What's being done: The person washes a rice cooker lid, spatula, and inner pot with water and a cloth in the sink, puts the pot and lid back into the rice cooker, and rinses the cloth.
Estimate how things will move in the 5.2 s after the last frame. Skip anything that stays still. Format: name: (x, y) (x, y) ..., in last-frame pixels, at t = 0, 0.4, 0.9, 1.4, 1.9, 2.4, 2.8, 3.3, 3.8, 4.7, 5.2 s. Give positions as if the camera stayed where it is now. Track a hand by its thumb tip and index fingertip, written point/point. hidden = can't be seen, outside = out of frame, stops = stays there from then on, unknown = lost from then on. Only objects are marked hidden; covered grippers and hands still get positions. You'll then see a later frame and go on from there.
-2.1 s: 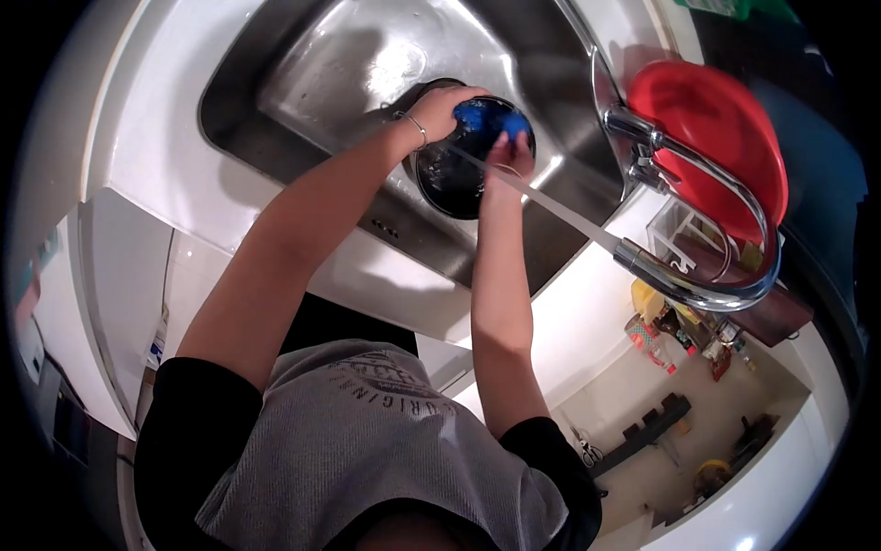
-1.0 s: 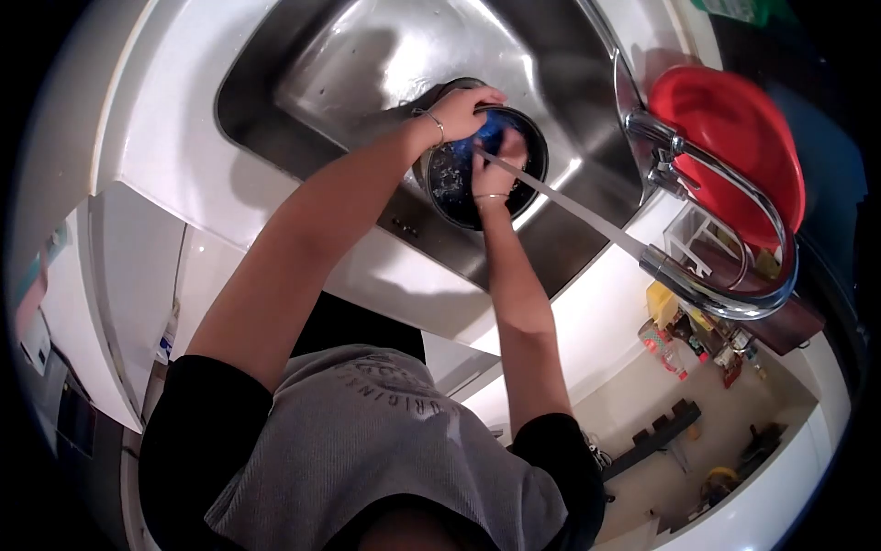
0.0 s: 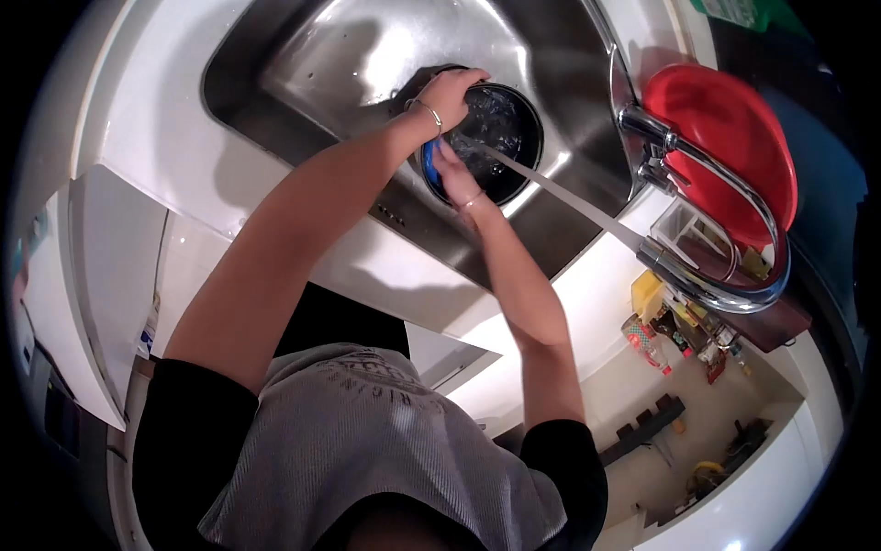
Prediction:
blue cloth: (432, 164) (479, 143) (488, 108) (456, 160) (452, 152) (494, 114) (455, 168) (468, 130) (505, 124) (485, 137) (485, 121)
left hand: (460, 95)/(488, 76) (465, 97)/(489, 83) (467, 94)/(491, 78) (466, 96)/(491, 84) (461, 95)/(485, 82) (465, 96)/(488, 83) (463, 98)/(485, 83) (464, 97)/(483, 82) (467, 109)/(486, 99) (470, 102)/(486, 92) (473, 98)/(489, 90)
right hand: (435, 155)/(430, 141) (499, 134)/(500, 129) (456, 118)/(473, 113) (465, 162)/(476, 157) (444, 169)/(443, 159) (450, 127)/(456, 117) (452, 176)/(455, 175) (443, 143)/(439, 132) (493, 166)/(495, 144) (469, 162)/(475, 157) (457, 133)/(461, 124)

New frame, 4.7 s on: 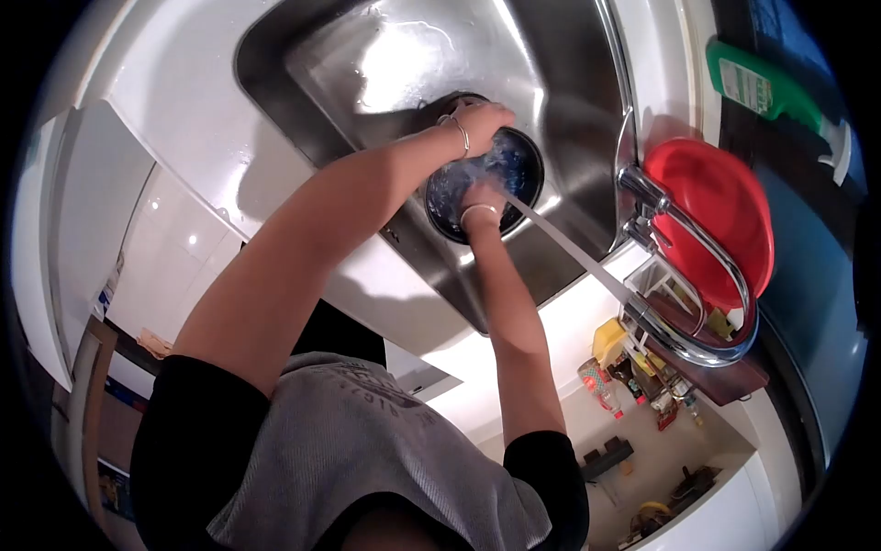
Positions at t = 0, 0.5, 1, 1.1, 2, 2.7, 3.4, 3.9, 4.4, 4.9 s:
gold and black inner pot: (485, 180) (484, 179) (484, 186) (489, 190) (562, 174) (572, 105) (480, 187) (490, 181) (487, 188) (482, 198)
blue cloth: (487, 168) (492, 153) (441, 192) (466, 209) (490, 279) (500, 285) (497, 203) (457, 141) (488, 147) (475, 151)
left hand: (486, 132)/(503, 127) (490, 130)/(506, 125) (478, 131)/(502, 120) (473, 149)/(502, 137) (538, 142)/(620, 142) (494, 74)/(529, 27) (445, 154)/(468, 123) (446, 147)/(467, 117) (451, 153)/(476, 125) (454, 161)/(481, 136)
right hand: (467, 189)/(473, 185) (462, 159)/(467, 151) (459, 198)/(447, 192) (490, 221)/(478, 211) (496, 286)/(496, 282) (503, 292)/(505, 288) (504, 205)/(515, 200) (449, 153)/(468, 135) (505, 155)/(506, 152) (479, 153)/(475, 146)

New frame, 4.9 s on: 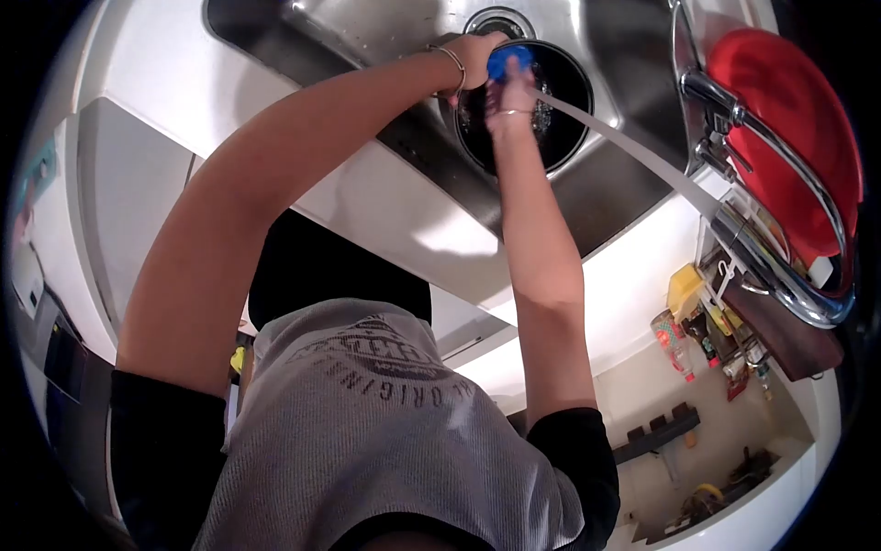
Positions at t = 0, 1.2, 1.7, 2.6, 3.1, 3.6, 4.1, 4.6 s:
gold and black inner pot: (523, 107) (510, 122) stops
blue cloth: (511, 63) (465, 107) (484, 116) (471, 112) (516, 114) (506, 76) (481, 111) (510, 110)
left hand: (482, 68)/(511, 41) (488, 66)/(515, 51) (491, 70)/(520, 51) (488, 69)/(521, 55) (487, 71)/(523, 54) (493, 74)/(523, 51) (489, 70)/(530, 53) (487, 74)/(529, 56)
right hand: (516, 64)/(510, 58) (450, 121)/(473, 95) (474, 134)/(479, 114) (471, 143)/(458, 118) (503, 141)/(507, 121) (494, 106)/(490, 82) (456, 140)/(462, 133) (489, 133)/(508, 120)

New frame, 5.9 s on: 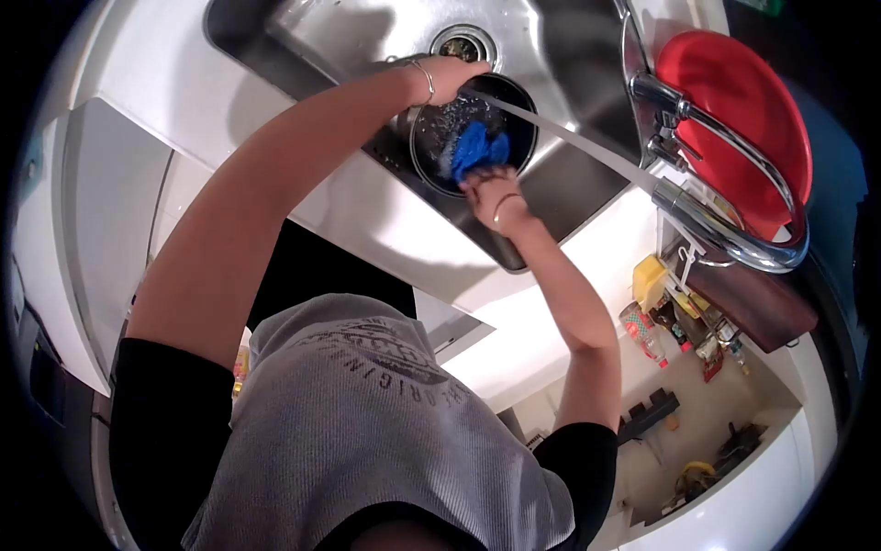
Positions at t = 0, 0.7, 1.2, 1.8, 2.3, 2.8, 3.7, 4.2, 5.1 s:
gold and black inner pot: (474, 134) (474, 136) (474, 137) (473, 136) (466, 131) (467, 129) (478, 167) stops
blue cloth: (479, 150) (488, 124) (430, 118) (483, 125) (429, 115) (477, 98) (556, 141) (628, 152) (589, 145)
left hand: (456, 93)/(487, 76) (453, 84)/(482, 73) (479, 91)/(476, 73) (448, 89)/(475, 73) (441, 82)/(466, 65) (441, 83)/(465, 66) (519, 148)/(561, 108) (641, 166)/(656, 130) (588, 80)/(607, 110)
right hand: (472, 188)/(470, 177) (476, 129)/(477, 123) (446, 107)/(448, 82) (451, 137)/(475, 125) (410, 130)/(416, 137) (434, 109)/(448, 93) (569, 162)/(568, 132) (640, 176)/(637, 156) (633, 170)/(638, 164)

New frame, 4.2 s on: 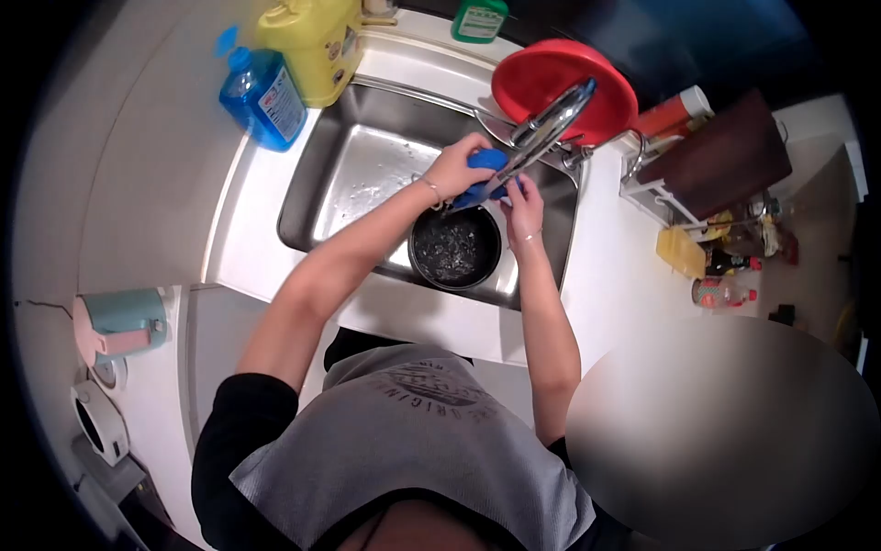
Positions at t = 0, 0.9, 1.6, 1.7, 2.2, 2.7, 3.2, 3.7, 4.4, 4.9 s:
gold and black inner pot: (454, 245) (454, 245) (454, 245) (454, 245) (464, 244) (457, 244) (453, 206) (484, 77) (468, 232) (434, 223)
blue cloth: (489, 174) (478, 189) (479, 250) (480, 259) (520, 275) (525, 295) stops
left hand: (491, 172)/(486, 152) (453, 164)/(468, 167) (489, 223)/(485, 236) (496, 234)/(491, 244) (446, 239)/(428, 223) (424, 234)/(426, 222) (416, 191)/(456, 165) (375, 66)/(429, 12) (433, 205)/(456, 185) (415, 179)/(421, 169)
right hand: (510, 178)/(504, 171) (505, 179)/(513, 175) (483, 232)/(483, 231) (480, 235)/(483, 239) (550, 254)/(547, 246) (557, 275)/(553, 266) (553, 272)/(548, 265) stops

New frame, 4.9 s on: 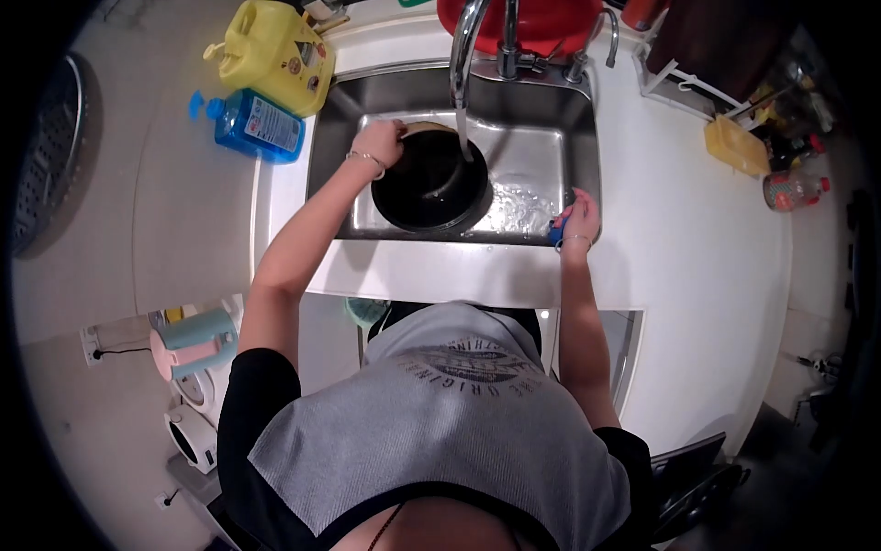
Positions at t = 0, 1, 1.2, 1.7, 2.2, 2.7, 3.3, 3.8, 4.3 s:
gold and black inner pot: (429, 176) (443, 113) (388, 90) (273, 51) (308, 75) (261, 70) (336, 137) (238, 282) (237, 463)
blue cloth: (557, 231) (557, 231) (557, 230) (554, 231) (549, 120) (550, 109) (561, 220) (436, 189) (441, 231)
left hand: (398, 142)/(402, 130) (396, 143)/(388, 126) (337, 123)/(328, 98) (206, 74)/(186, 67) (254, 110)/(240, 91) (198, 110)/(180, 98) (337, 184)/(342, 181) (289, 316)/(292, 309) (279, 473)/(281, 469)
right hand: (581, 196)/(574, 190) (579, 197)/(572, 190) (578, 196)/(571, 190) (570, 192)/(563, 187) (552, 76)/(567, 62) (530, 65)/(542, 48) (542, 184)/(538, 172) (454, 165)/(443, 149) (428, 244)/(429, 222)

